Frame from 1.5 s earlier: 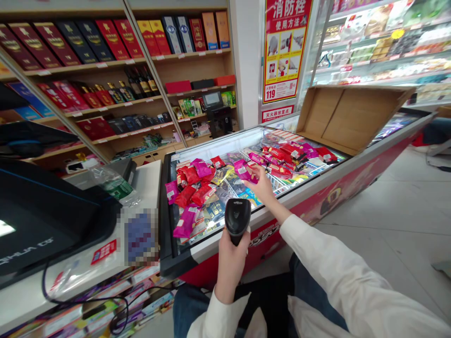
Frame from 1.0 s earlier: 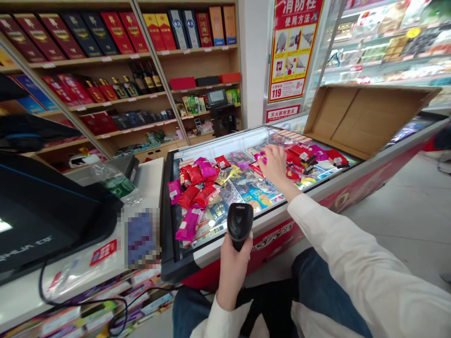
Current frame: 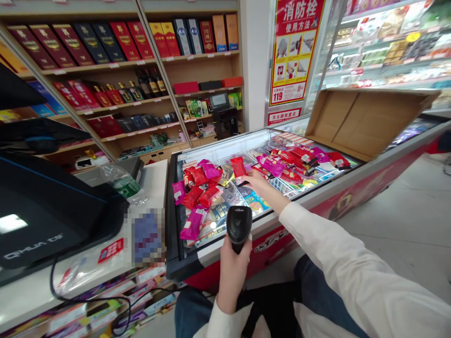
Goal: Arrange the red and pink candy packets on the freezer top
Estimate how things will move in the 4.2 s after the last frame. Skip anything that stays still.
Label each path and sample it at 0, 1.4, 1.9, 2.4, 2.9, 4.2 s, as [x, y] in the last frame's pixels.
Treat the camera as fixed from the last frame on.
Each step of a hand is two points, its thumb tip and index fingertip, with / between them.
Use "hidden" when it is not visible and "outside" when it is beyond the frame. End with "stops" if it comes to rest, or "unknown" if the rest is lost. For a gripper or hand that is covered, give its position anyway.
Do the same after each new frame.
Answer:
black barcode scanner: [239, 224] [242, 221] [236, 226] [226, 228] [236, 228] [244, 225]
red candy packet: [238, 167] [249, 176] [255, 173] [260, 173] stops
red candy packet: [209, 195] [209, 195] [209, 195] [209, 195] [241, 188] [251, 183]
left hand: [251, 235]/[244, 238] [255, 231]/[247, 234] [249, 235]/[241, 240] [239, 239]/[232, 244] [250, 238]/[242, 240] [257, 234]/[249, 239]
right hand: [237, 179]/[243, 174] [248, 185]/[251, 181] [256, 176]/[255, 168] [217, 200]/[208, 189] [236, 186]/[239, 184] [249, 183]/[249, 179]

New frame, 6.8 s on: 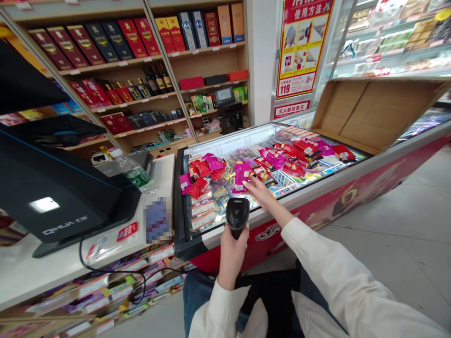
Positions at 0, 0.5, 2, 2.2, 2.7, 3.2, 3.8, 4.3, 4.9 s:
black barcode scanner: [237, 215] [234, 218] [232, 216] [232, 212] [228, 211] [231, 215] [229, 214] [227, 217] [231, 222]
pink candy packet: [242, 176] [247, 164] [251, 163] [251, 163] [251, 163] [251, 163] hidden hidden hidden
pink candy packet: [214, 163] [214, 163] [231, 178] [234, 182] [236, 182] [264, 161] stops
red candy packet: hidden [216, 171] [216, 171] [216, 171] [216, 171] [216, 171] [214, 171] [218, 177] [237, 188]
left hand: [248, 224]/[242, 226] [247, 227]/[239, 230] [244, 226]/[238, 229] [245, 222]/[239, 226] [242, 221]/[238, 225] [245, 222]/[239, 227] [241, 222]/[236, 228] [240, 224]/[234, 230] [243, 229]/[237, 234]
right hand: [240, 182]/[241, 179] [249, 169]/[252, 165] [232, 191]/[237, 178] [236, 195]/[242, 183] [239, 194]/[243, 182] [265, 169]/[269, 158] [223, 174]/[220, 164] [224, 178]/[219, 173] [238, 194]/[236, 186]

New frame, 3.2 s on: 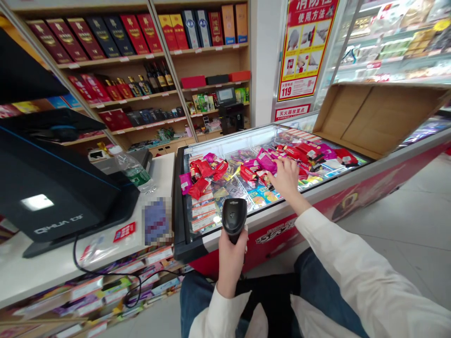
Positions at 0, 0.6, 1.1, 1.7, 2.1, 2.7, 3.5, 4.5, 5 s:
black barcode scanner: [234, 217] [231, 216] [230, 219] [233, 224] [230, 224] [242, 214] [241, 213] [228, 220] [222, 221]
red candy packet: [220, 170] [217, 171] [221, 178] [240, 189] [235, 189] [247, 181] [260, 176] [247, 173] [247, 173]
left hand: [248, 225]/[242, 230] [245, 224]/[239, 230] [243, 227]/[236, 232] [246, 232]/[240, 237] [244, 232]/[239, 238] [253, 224]/[249, 229] [252, 222]/[247, 228] [238, 228]/[235, 235] [234, 231]/[231, 240]
right hand: [268, 170]/[272, 160] [225, 175]/[222, 164] [226, 178]/[220, 173] [240, 196]/[238, 187] [233, 192]/[232, 186] [246, 190]/[246, 181] [258, 179]/[261, 170] [208, 171]/[213, 164] [211, 173]/[216, 169]

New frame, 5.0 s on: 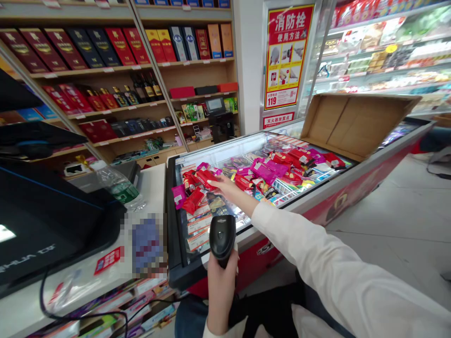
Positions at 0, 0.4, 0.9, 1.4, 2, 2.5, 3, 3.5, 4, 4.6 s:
black barcode scanner: [222, 237] [242, 227] [241, 222] [243, 225] [243, 223] [245, 221] [243, 221] [231, 218] [229, 215] [235, 220]
red candy packet: [208, 178] [222, 183] [240, 190] [240, 192] [240, 191] [241, 190] [242, 189] [274, 156] stops
red candy packet: [192, 201] [192, 201] [192, 201] [192, 201] [192, 201] [192, 201] [192, 201] [192, 201] [192, 201] [211, 201]
left hand: [237, 246]/[233, 257] [255, 238]/[250, 244] [254, 234]/[248, 238] [257, 237]/[250, 241] [257, 234]/[252, 241] [260, 230]/[254, 234] [257, 230]/[252, 235] [244, 227]/[238, 232] [239, 222]/[236, 226] [244, 230]/[241, 235]

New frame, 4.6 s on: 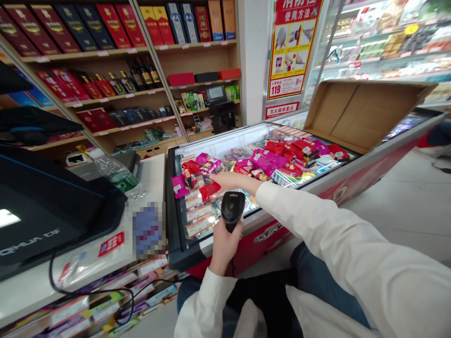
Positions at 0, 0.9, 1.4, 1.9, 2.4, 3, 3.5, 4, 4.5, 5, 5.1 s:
black barcode scanner: [233, 208] [284, 227] [286, 223] [275, 223] [258, 223] [238, 224] [250, 225] [291, 230] [299, 230] [295, 230] [291, 230]
red candy packet: [209, 191] [307, 187] [305, 185] [292, 180] stops
pink candy packet: [212, 167] [212, 167] [212, 167] [212, 167] [212, 167] [206, 167] [238, 166] [306, 197] [307, 199] [309, 189] [308, 176]
left hand: [241, 219]/[238, 223] [294, 245]/[286, 240] [295, 241]/[289, 240] [284, 240]/[278, 238] [266, 237]/[262, 235] [246, 236]/[243, 237] [260, 238]/[255, 238] [299, 248]/[292, 243] [306, 248]/[299, 243] [303, 249]/[297, 245] [299, 249]/[293, 245]
right hand: [218, 194]/[212, 186] [296, 184]/[295, 185] [295, 184]/[294, 183] [297, 185]/[289, 171] [301, 184]/[289, 173] [215, 169]/[204, 165] [236, 174]/[233, 163] [306, 202]/[303, 194] [306, 210]/[304, 191] [306, 200]/[309, 182] [306, 189]/[308, 171]

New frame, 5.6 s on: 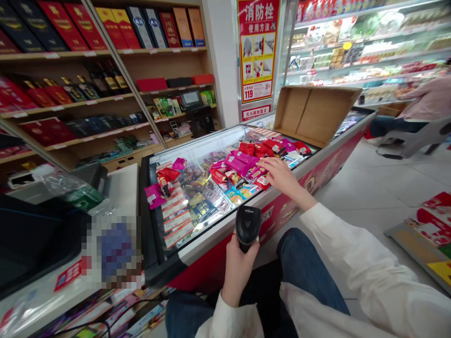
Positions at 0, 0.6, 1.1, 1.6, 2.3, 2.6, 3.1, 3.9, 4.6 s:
black barcode scanner: [247, 225] [210, 237] [218, 233] [245, 227] [266, 221] [265, 222] [246, 225] [196, 241] [217, 231]
red candy packet: [166, 187] [165, 187] [189, 180] [266, 197] [274, 191] [274, 188] [245, 151] [246, 158] [246, 158]
pink candy packet: [154, 196] [154, 196] [154, 196] [154, 196] [154, 196] [154, 196] [154, 196] [154, 198] [205, 185]
left hand: [256, 240]/[252, 240] [220, 246]/[218, 250] [228, 243]/[226, 246] [255, 241]/[251, 242] [274, 238]/[270, 237] [272, 238]/[267, 239] [256, 238]/[251, 239] [207, 245]/[209, 251] [228, 238]/[227, 245]
right hand: [267, 173]/[253, 165] [178, 184]/[158, 188] [187, 185]/[187, 174] [266, 188]/[264, 185] [266, 198]/[272, 186] [267, 194]/[274, 183] [242, 151]/[244, 146] [146, 200]/[157, 199] [200, 187]/[201, 183]

